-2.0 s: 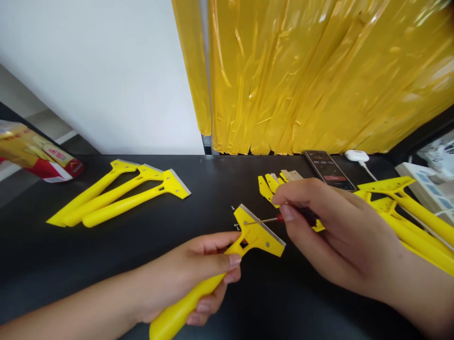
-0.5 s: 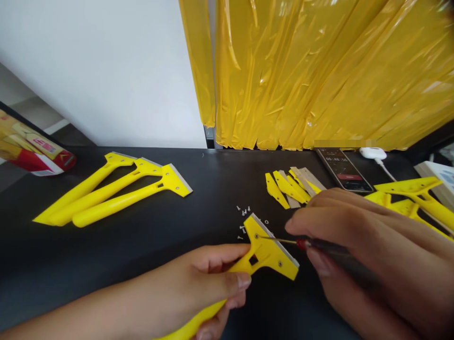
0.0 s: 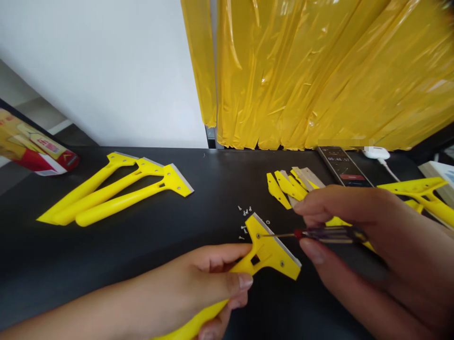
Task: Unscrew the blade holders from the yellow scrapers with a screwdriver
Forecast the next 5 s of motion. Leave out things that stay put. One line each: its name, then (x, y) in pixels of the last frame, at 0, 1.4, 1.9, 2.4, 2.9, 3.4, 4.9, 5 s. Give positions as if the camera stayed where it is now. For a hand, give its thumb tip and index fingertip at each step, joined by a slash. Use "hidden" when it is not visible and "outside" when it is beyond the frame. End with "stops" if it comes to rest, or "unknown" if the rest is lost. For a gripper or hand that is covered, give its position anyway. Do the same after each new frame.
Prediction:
red-handled screwdriver: (309, 234) (312, 243) (306, 243) (314, 263) (322, 280) hidden hidden hidden
yellow scraper: (230, 286) (227, 287) (227, 286) (212, 230) (210, 241) (210, 242) (213, 246) (213, 245)
yellow holder plate with blade: (275, 245) (275, 244) (275, 243) (252, 202) (254, 218) (258, 217) (285, 185) (285, 185)
left hand: (259, 283)/(256, 286) (258, 282)/(260, 279) (257, 282)/(260, 278) (234, 239)/(238, 224) (222, 241)/(239, 213) (223, 243)/(242, 211) (221, 247)/(245, 222) (222, 246)/(245, 222)
right hand: (311, 240)/(300, 211) (315, 246)/(303, 234) (307, 251)/(291, 242) unknown

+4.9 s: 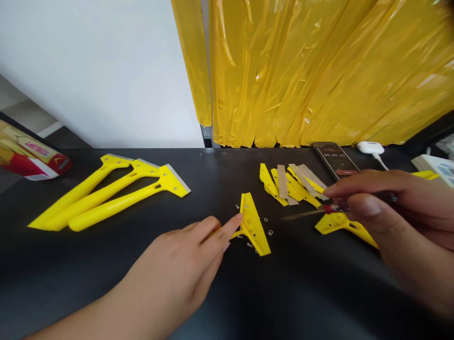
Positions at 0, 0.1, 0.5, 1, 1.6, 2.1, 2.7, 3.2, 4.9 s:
red-handled screwdriver: hidden hidden (302, 203) (289, 206) (291, 191) (290, 190) (291, 191) (290, 193) hidden
yellow scraper: (211, 246) (212, 245) (211, 246) (211, 245) (211, 246) (212, 246) (211, 245) (211, 246) (406, 216)

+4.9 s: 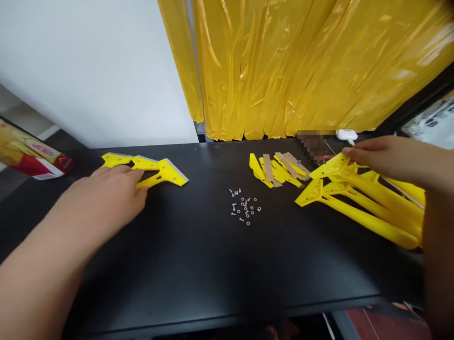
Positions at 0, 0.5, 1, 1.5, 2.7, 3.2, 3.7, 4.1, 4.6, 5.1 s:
red-handled screwdriver: hidden (365, 136) (301, 199) (293, 196) (276, 199) (269, 187) (261, 175) (264, 185) (270, 185) (262, 189)
yellow scraper: (369, 189) (351, 191) hidden hidden hidden hidden hidden hidden hidden hidden
yellow scraper: hidden (178, 194) (199, 216) (205, 231) stops
yellow holder plate with blade: hidden (217, 164) (236, 185) (240, 189) (239, 191) stops
right hand: (343, 152)/(349, 161) (345, 138)/(340, 133) (307, 212)/(296, 194) (299, 205)/(291, 198) (267, 205)/(279, 211) unknown

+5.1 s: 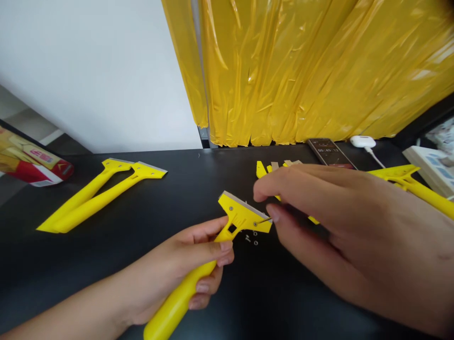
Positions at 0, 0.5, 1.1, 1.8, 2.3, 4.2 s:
red-handled screwdriver: (279, 213) (266, 210) (264, 212) (263, 210) (263, 208) (260, 206)
yellow scraper: (207, 261) (209, 270) (209, 271) stops
yellow holder plate with blade: (246, 210) (250, 220) (251, 221) (256, 226) stops
left hand: (237, 245)/(229, 245) (240, 258)/(239, 258) (240, 259)/(243, 251) (244, 265)/(247, 254) (244, 261)/(242, 255) (243, 260)/(239, 258)
right hand: (277, 215)/(261, 209) (270, 216)/(261, 222) (269, 218)/(251, 212) unknown

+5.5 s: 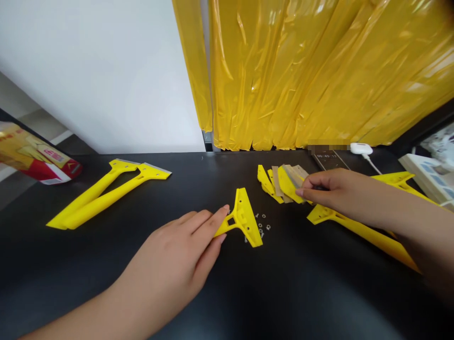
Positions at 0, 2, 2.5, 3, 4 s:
red-handled screwdriver: hidden (317, 208) (305, 211) (293, 213) (295, 221)
yellow scraper: (113, 196) (206, 253) (211, 239) stops
left hand: (220, 239)/(232, 211) (233, 227)/(232, 226) (238, 231)/(233, 241) (237, 234)/(243, 225) (238, 237)/(240, 238)
right hand: (296, 192)/(314, 201) (333, 209)/(333, 198) unknown

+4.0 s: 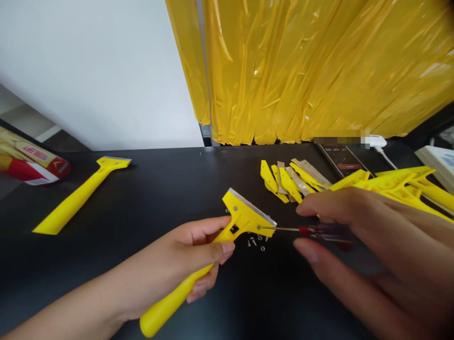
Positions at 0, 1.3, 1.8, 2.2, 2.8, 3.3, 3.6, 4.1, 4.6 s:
red-handled screwdriver: (311, 231) (306, 235) (314, 239) (291, 229) (291, 246) (298, 236) (293, 239) (296, 242) (307, 250)
yellow scraper: (207, 260) (206, 260) (206, 260) (209, 265) (212, 268) (214, 266) (213, 267) (213, 266) (215, 281)
left hand: (240, 246)/(242, 244) (240, 247)/(239, 248) (240, 247)/(239, 247) (244, 250)/(247, 254) (245, 261)/(251, 253) (248, 257)/(256, 247) (248, 259)/(254, 255) (247, 263)/(245, 266) (249, 285)/(251, 277)
right hand: (311, 239)/(297, 225) (308, 249)/(287, 239) (328, 242)/(307, 237) (308, 232)/(289, 237) (303, 258)/(272, 235) (304, 239)/(283, 234) (304, 246)/(277, 235) (298, 251)/(272, 232) (303, 256)/(282, 234)

